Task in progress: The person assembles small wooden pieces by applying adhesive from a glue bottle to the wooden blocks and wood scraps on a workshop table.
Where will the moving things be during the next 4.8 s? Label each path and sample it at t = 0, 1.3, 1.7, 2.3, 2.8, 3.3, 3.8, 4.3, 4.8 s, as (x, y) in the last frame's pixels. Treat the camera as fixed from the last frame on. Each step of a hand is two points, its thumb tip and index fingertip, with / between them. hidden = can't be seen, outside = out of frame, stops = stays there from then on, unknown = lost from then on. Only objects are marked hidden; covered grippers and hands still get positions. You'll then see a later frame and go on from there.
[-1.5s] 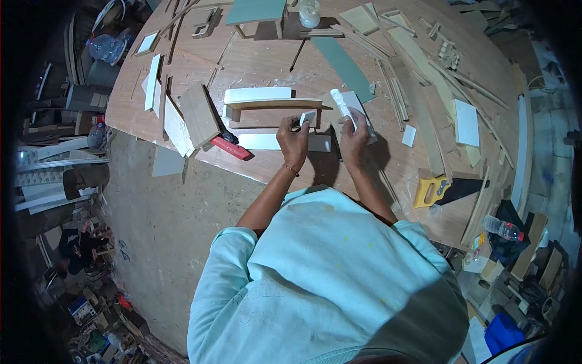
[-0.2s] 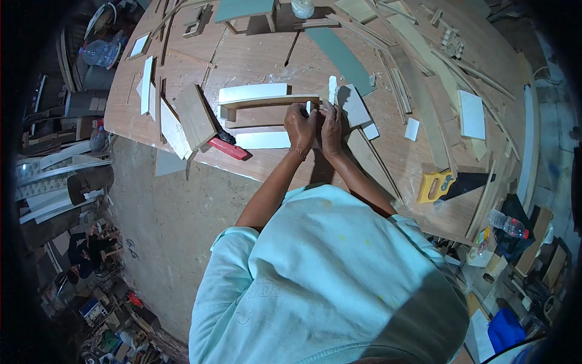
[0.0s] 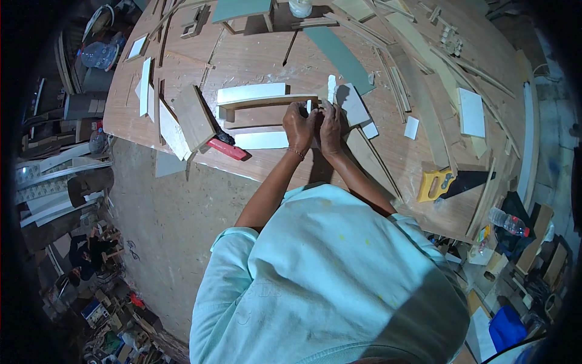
white glue applicator stick: (332, 92) (332, 90) (331, 90) (331, 88) (329, 87) (289, 96) (233, 120) (232, 108) (211, 109)
small white-faced wooden block: (228, 115) (228, 115) (228, 115) (228, 115) (228, 115) (228, 115) (228, 115) (223, 110) (204, 116)
left hand: (315, 111)/(304, 107) (313, 115)/(303, 79) (306, 112)/(308, 81) (303, 106)/(313, 87) (307, 107)/(310, 99) (265, 111)/(249, 85) (224, 139)/(191, 127) (224, 115)/(211, 114) (195, 123)/(192, 124)
right hand: (323, 113)/(326, 98) (323, 118)/(325, 98) (323, 117)/(326, 97) (322, 114)/(325, 93) (322, 113)/(322, 95) (274, 123)/(282, 105) (236, 144)/(234, 129) (241, 128)/(233, 117) (221, 123)/(215, 104)

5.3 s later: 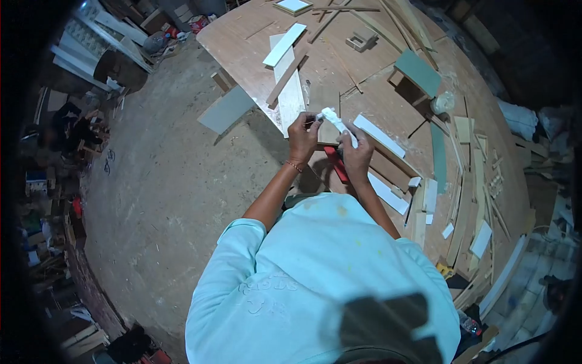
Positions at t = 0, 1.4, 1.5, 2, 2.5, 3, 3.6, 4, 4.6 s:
white glue applicator stick: (339, 126) (371, 119) (366, 119) (361, 122) (359, 121) (362, 121) (374, 124) (361, 127) (339, 123)
small white-faced wooden block: (317, 118) (345, 116) (346, 117) (345, 116) (349, 113) (347, 115) (351, 117) (348, 118) (336, 114)
left hand: (319, 120)/(317, 117) (339, 122)/(338, 118) (340, 124)/(340, 118) (342, 123)/(342, 117) (344, 121)/(343, 114) (340, 121)/(344, 114) (345, 124)/(343, 120) (345, 124)/(343, 118) (330, 121)/(328, 116)
right hand: (347, 133)/(346, 125) (379, 134)/(379, 125) (375, 133)/(375, 125) (369, 137)/(369, 129) (369, 137)/(368, 129) (375, 135)/(374, 127) (380, 135)/(379, 129) (369, 139)/(367, 130) (348, 138)/(349, 130)

